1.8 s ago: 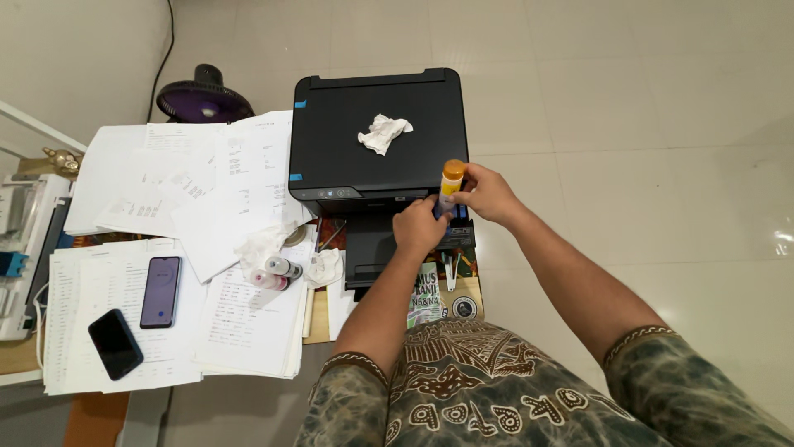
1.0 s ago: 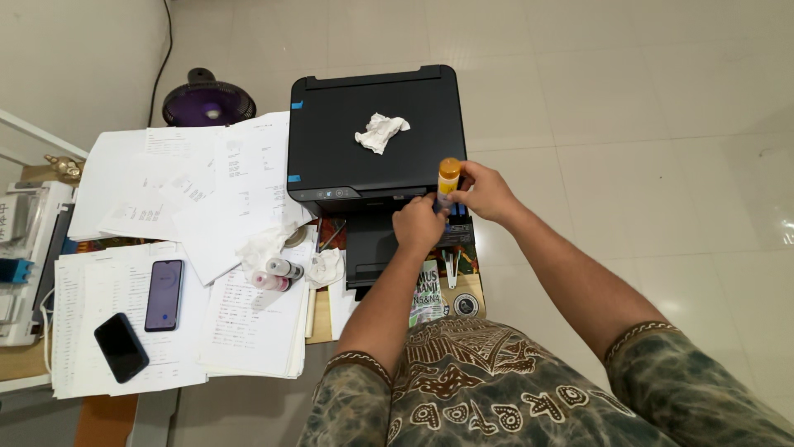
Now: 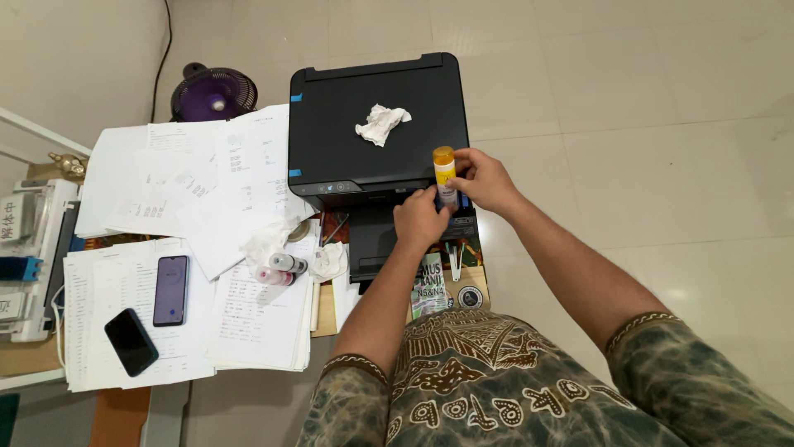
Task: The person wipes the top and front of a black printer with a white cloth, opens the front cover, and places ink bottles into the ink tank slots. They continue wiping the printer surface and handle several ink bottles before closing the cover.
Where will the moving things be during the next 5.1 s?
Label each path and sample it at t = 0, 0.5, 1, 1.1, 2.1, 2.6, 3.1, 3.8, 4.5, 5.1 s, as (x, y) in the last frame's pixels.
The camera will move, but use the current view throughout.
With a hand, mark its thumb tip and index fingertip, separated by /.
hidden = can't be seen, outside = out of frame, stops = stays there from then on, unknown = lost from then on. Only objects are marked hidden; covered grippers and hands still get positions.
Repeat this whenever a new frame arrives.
left hand: (450, 209)/(440, 193) (454, 209)/(438, 196) (454, 210)/(438, 205) (454, 210)/(438, 204) (457, 210)/(435, 198) (419, 210)/(416, 210) (477, 277)/(501, 257) (423, 275)/(426, 259) (339, 224)/(357, 226) (312, 237)/(332, 224)
right hand: (450, 183)/(454, 154) (450, 181)/(455, 151) (448, 181)/(451, 151) (449, 182)/(451, 151) (449, 181)/(462, 142) (502, 191)/(491, 185) (437, 322)/(419, 283) (382, 331)/(381, 265) (420, 233)/(418, 205) (567, 201)/(523, 194)

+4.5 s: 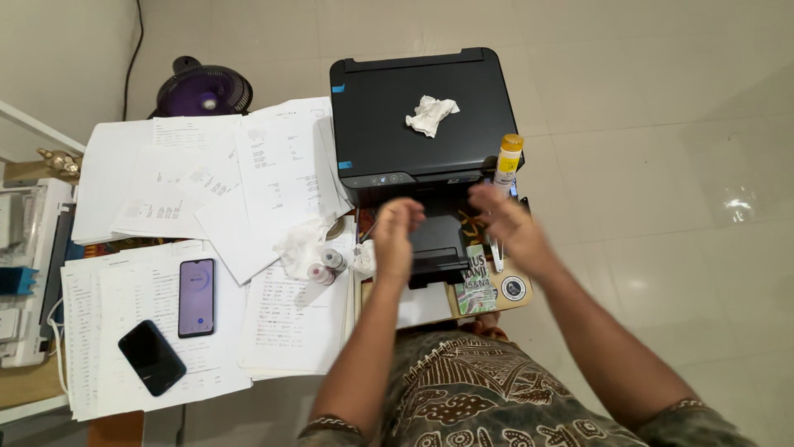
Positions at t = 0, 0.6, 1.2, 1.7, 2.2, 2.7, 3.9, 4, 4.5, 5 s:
crumpled white wiping cloth: (431, 114) (431, 114) (431, 114) (431, 114) (431, 114) (431, 114) (415, 214) (412, 207) (411, 196) (409, 204)
left hand: (401, 206)/(414, 208) (368, 221)/(385, 208) (421, 245)/(419, 237) (497, 246)/(467, 225) (466, 244)/(469, 221) (435, 234)/(433, 210) (410, 258)/(398, 238) (409, 259)/(398, 236) stops
right hand: (497, 211)/(483, 185) (629, 178)/(574, 174) (550, 247)/(522, 227) (508, 300)/(483, 238) (459, 206)/(452, 173) (415, 144)/(418, 119) (421, 261)/(415, 227) (415, 253)/(412, 218) (401, 238)/(408, 202) (402, 249)/(406, 215)

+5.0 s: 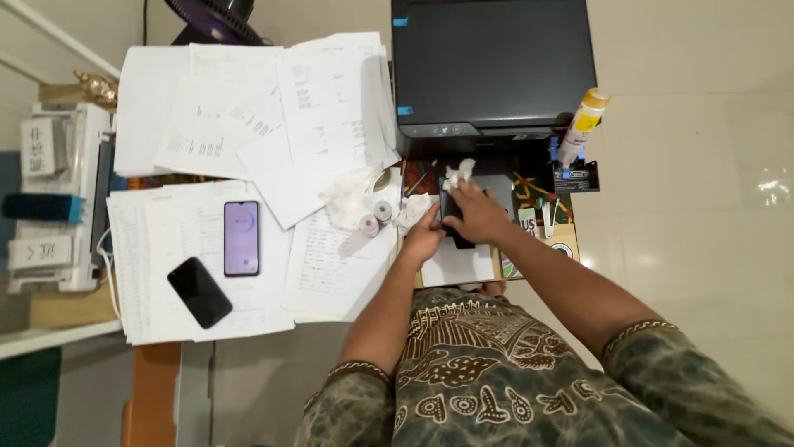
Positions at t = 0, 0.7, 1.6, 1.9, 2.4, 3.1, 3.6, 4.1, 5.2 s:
crumpled white wiping cloth: (459, 175) (463, 199) (475, 217) (465, 222) (481, 208) (526, 226) (617, 248) (774, 257) (728, 95)
left hand: (443, 235)/(439, 203) (442, 230)/(437, 209) (437, 233)/(433, 216) (440, 236)/(435, 217) (459, 203)/(450, 186) (514, 227)/(515, 224) (602, 245)/(601, 244) (770, 253)/(757, 251) (725, 96)/(714, 98)
right hand: (447, 221)/(453, 186) (463, 250)/(460, 212) (476, 266)/(470, 232) (471, 271)/(464, 236) (484, 242)/(482, 216) (538, 230)/(532, 224) (640, 254)/(631, 250) (792, 255)/(780, 251) (747, 98)/(737, 97)

